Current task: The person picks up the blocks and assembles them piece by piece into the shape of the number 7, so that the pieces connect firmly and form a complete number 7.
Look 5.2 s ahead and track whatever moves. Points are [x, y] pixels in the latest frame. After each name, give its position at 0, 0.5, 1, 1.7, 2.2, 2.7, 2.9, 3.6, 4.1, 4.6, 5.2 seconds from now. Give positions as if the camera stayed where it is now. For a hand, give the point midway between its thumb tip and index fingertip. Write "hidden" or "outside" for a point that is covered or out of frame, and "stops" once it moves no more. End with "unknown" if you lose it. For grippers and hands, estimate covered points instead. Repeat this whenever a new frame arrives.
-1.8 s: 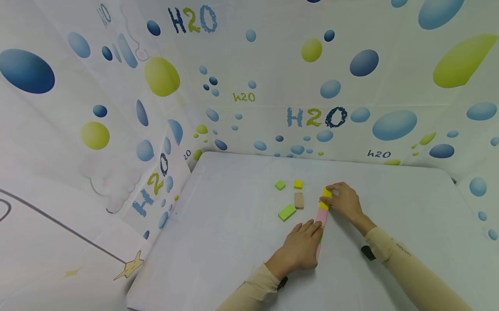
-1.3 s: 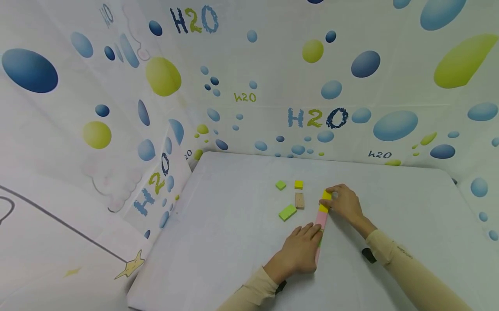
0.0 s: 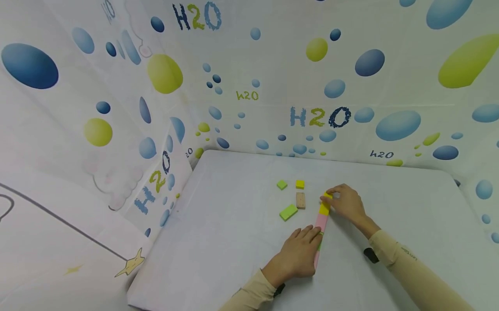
small yellow square block: [300, 184] [300, 184] [300, 184] [300, 183] [300, 183] [302, 184] [302, 184] [312, 181] [318, 182] [322, 184] [326, 186]
right hand: [319, 196] [318, 191] [305, 186] [295, 184] [294, 184] [296, 184] [297, 184] [306, 182] [313, 182] [318, 184] [321, 187]

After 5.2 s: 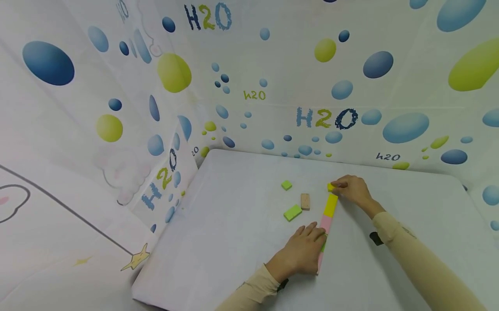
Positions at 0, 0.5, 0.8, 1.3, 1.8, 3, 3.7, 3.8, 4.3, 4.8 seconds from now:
left hand: [317, 248] [315, 246] [315, 246] [315, 246] [316, 246] [316, 246] [317, 244] [318, 243] [303, 212] [296, 204]

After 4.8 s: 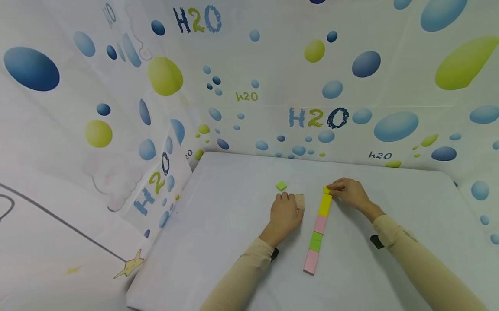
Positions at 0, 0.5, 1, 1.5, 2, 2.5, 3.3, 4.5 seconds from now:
plain wooden block: [300, 200] [301, 200] [302, 200] [302, 198] [305, 196] [305, 197] [308, 195] [313, 194]
left hand: [290, 204] [293, 201] [294, 202] [293, 203] [293, 201] [294, 198] [298, 194] [303, 193]

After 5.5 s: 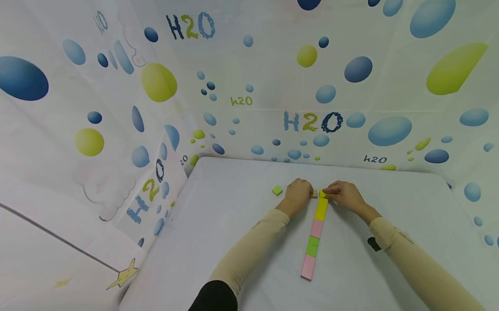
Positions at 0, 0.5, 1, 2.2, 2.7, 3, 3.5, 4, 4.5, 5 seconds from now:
left hand: [304, 192] [305, 192] [306, 192] [306, 193] [306, 194] [305, 194] [299, 192] [287, 198] [282, 214] [278, 218]

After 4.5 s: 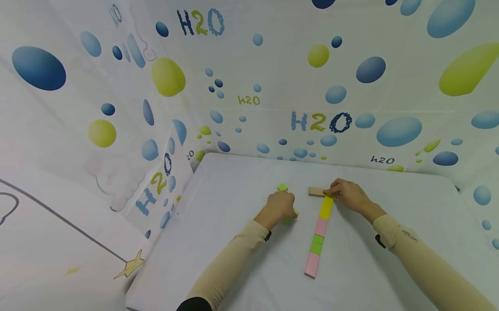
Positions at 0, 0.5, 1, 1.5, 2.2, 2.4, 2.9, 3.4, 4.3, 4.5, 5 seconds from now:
green rectangular block: [289, 218] [293, 214] [293, 211] [293, 205] [294, 201] [295, 201] [297, 198] [298, 196] [301, 193] stops
left hand: [287, 213] [283, 216] [282, 210] [283, 204] [284, 198] [285, 197] [287, 194] [289, 192] [292, 189] stops

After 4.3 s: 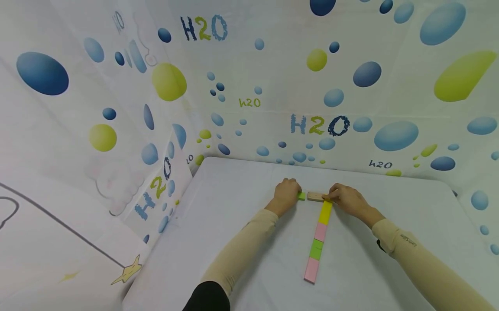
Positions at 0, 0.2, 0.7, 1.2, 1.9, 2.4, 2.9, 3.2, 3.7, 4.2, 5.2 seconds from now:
left hand: [292, 192] [293, 191] [293, 191] [293, 191] [294, 191] [294, 192] [294, 193] [295, 193] [295, 193] [296, 191] [276, 189]

